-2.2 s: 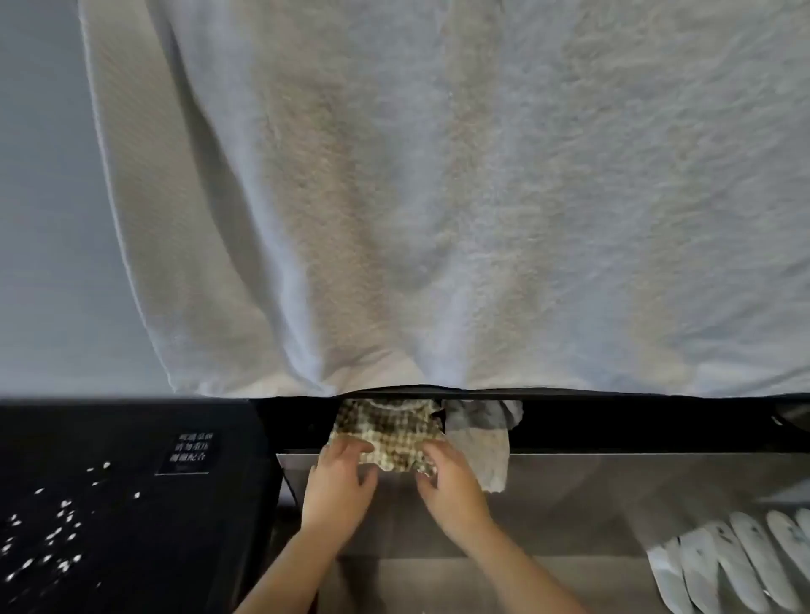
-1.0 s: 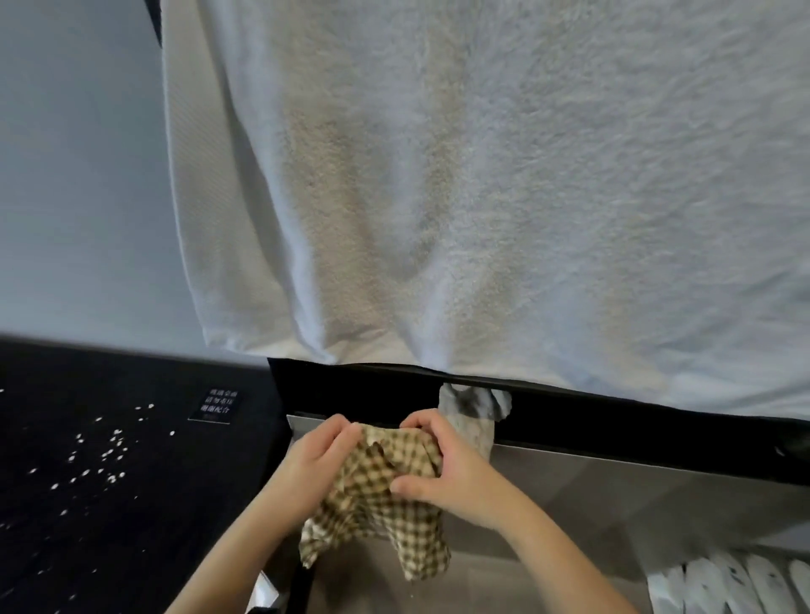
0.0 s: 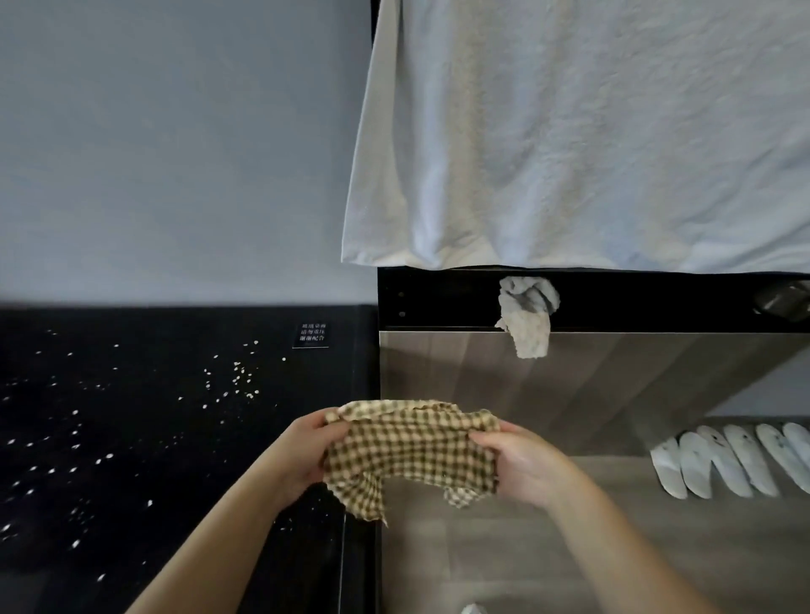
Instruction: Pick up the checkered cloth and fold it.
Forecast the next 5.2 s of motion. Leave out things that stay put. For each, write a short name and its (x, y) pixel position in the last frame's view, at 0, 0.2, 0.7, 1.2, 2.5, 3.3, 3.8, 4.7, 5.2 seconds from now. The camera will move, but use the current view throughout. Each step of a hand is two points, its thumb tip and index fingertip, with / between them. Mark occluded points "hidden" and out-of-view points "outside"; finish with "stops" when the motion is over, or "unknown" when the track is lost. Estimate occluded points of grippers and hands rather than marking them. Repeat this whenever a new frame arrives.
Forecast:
green and beige checkered cloth: (408, 447) (416, 478) (445, 477) (429, 465) (392, 469) (243, 463) (226, 447) (295, 449) (310, 367)
left hand: (351, 427)/(364, 420) (346, 426)/(352, 446) (367, 452)/(373, 419) (353, 433)/(366, 433) (309, 444)/(317, 447) (241, 426)/(240, 432) (197, 468)/(244, 434) (270, 421)/(277, 417) (281, 374)/(273, 365)
right hand: (465, 442)/(453, 431) (476, 444)/(465, 440) (499, 485)/(494, 438) (510, 465)/(508, 461) (464, 441)/(457, 431) (257, 420)/(251, 423) (239, 428)/(235, 418) (324, 442)/(319, 431) (343, 348)/(336, 354)

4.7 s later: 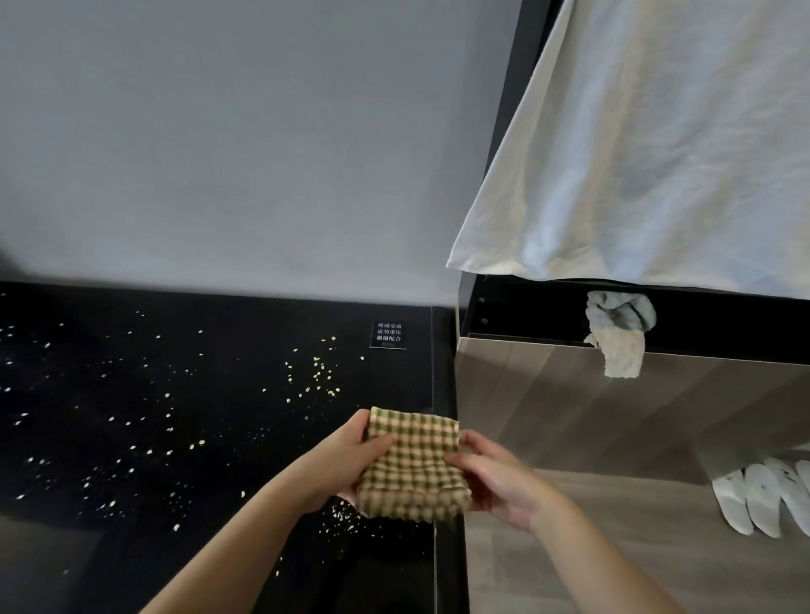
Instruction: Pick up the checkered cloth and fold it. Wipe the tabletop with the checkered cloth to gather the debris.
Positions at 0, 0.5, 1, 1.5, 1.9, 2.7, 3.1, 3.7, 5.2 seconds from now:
green and beige checkered cloth: (414, 463) (416, 376) (402, 317) (420, 316) (414, 360) (353, 313) (363, 333) (339, 350) (423, 360)
left hand: (391, 432)/(395, 428) (388, 381)/(383, 371) (375, 329)/(380, 319) (381, 342)/(390, 315) (380, 342)/(390, 312) (345, 338)/(345, 307) (334, 354)/(337, 309) (330, 358)/(325, 314) (359, 414)/(358, 352)
right hand: (442, 459)/(433, 446) (449, 358)/(434, 361) (410, 321)/(404, 314) (431, 318)/(423, 311) (426, 360)/(414, 352) (365, 311)/(356, 307) (379, 330)/(365, 325) (352, 346)/(340, 342) (441, 357)/(426, 353)

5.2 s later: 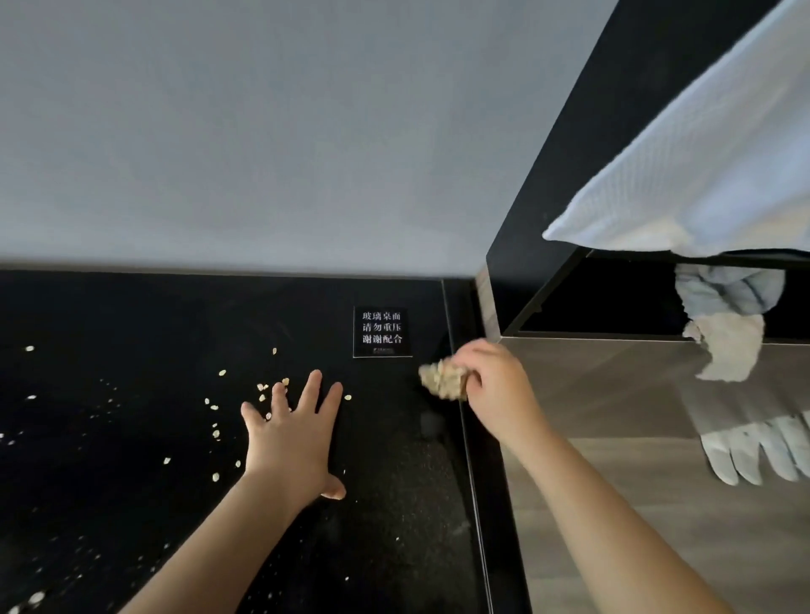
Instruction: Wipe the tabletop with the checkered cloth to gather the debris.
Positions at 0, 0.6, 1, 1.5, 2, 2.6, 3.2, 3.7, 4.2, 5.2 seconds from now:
green and beige checkered cloth: (444, 379) (454, 435) (387, 465) (344, 441) (278, 327) (329, 399) (381, 446) (376, 472) (306, 568) (449, 425)
oat flake debris: (253, 405) (253, 405) (253, 405) (253, 405) (253, 405) (301, 493) (315, 539) (315, 539) (300, 583) (338, 576)
left hand: (346, 484)/(336, 372) (344, 488)/(328, 379) (335, 482)/(319, 384) (282, 470)/(254, 360) (227, 476)/(226, 362) (255, 516)/(259, 394) (281, 546)/(288, 415) (282, 547)/(275, 417) (263, 555)/(243, 429) (317, 567)/(343, 443)
right hand: (475, 374)/(449, 367) (482, 433)/(464, 425) (409, 460)/(386, 455) (369, 430)/(344, 428) (306, 329)/(284, 316) (365, 387)/(326, 387) (415, 439)/(380, 434) (404, 464)/(378, 457) (328, 544)/(303, 558) (483, 426)/(452, 411)

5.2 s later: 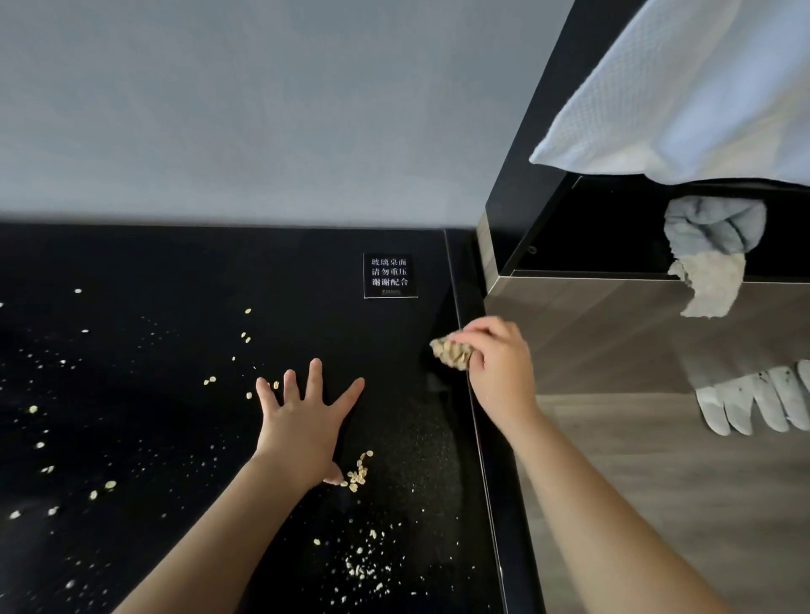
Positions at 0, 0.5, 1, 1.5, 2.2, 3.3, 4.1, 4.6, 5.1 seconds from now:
green and beige checkered cloth: (452, 352) (477, 485) (407, 405) (348, 412) (452, 466) (453, 505) (469, 606) outside (391, 613)
oat flake debris: (358, 472) (358, 472) (358, 472) (358, 472) (358, 472) (358, 472) (358, 472) (358, 472) (367, 610)
left hand: (340, 467)/(358, 366) (350, 476)/(359, 373) (339, 514)/(343, 407) (316, 549)/(302, 443) (315, 609)/(302, 482) outside/(309, 505) outside/(316, 518) outside/(310, 530) outside/(300, 541)
right hand: (482, 352)/(454, 340) (504, 490)/(477, 474) (433, 411)/(413, 394) (377, 414)/(349, 396) (489, 476)/(456, 459) (493, 519)/(461, 493) outside/(476, 594) outside/(552, 610) outside/(400, 596)

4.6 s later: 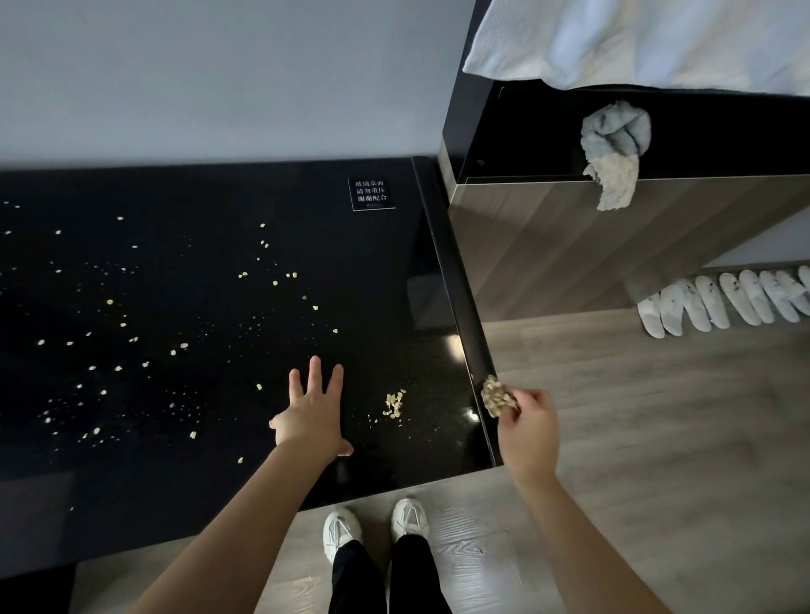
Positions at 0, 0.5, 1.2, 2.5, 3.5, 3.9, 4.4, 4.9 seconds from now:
green and beige checkered cloth: (497, 398) (399, 403) (500, 441) (456, 412) (344, 396) (364, 361) (336, 345) (334, 288)
oat flake debris: (394, 405) (382, 414) (381, 407) (381, 407) (332, 426) (339, 409) stops
left hand: (348, 450)/(336, 360) (342, 458)/(330, 367) (344, 459)/(331, 367) (325, 468)/(328, 374) (299, 450)/(296, 367) (303, 383)/(311, 367) (301, 358)/(305, 348) (311, 284)/(313, 273)
right hand: (509, 410)/(506, 393) (404, 412)/(404, 394) (510, 452)/(504, 436) (462, 416)/(466, 403) (350, 397)/(351, 378) (370, 372)/(372, 344) (353, 350)/(360, 328) (375, 307)/(377, 285)

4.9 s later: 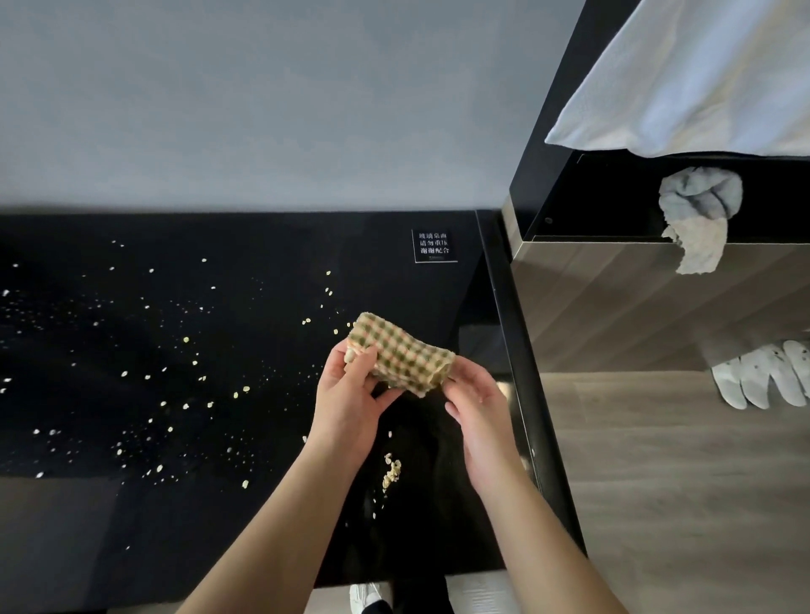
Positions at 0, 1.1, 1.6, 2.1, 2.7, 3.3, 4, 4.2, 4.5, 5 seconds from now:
green and beige checkered cloth: (400, 354) (370, 226) (341, 218) (318, 232) (358, 296) (393, 283) (341, 313) (351, 345) (348, 312) (374, 340)
left hand: (378, 349)/(380, 337) (378, 244)/(388, 223) (342, 228)/(343, 207) (310, 249)/(325, 226) (346, 309)/(369, 292) (385, 289)/(408, 275) (319, 330)/(349, 311) (333, 360)/(359, 342) (330, 333)/(353, 308) (359, 352)/(380, 336)
right hand: (440, 378)/(444, 355) (397, 267)/(406, 247) (398, 265)/(407, 247) (398, 266)/(406, 246) (399, 263)/(406, 245) (420, 282)/(424, 262) (408, 302)/(415, 280) (408, 301)/(415, 281) (411, 315)/(413, 291) (424, 358)/(422, 332)

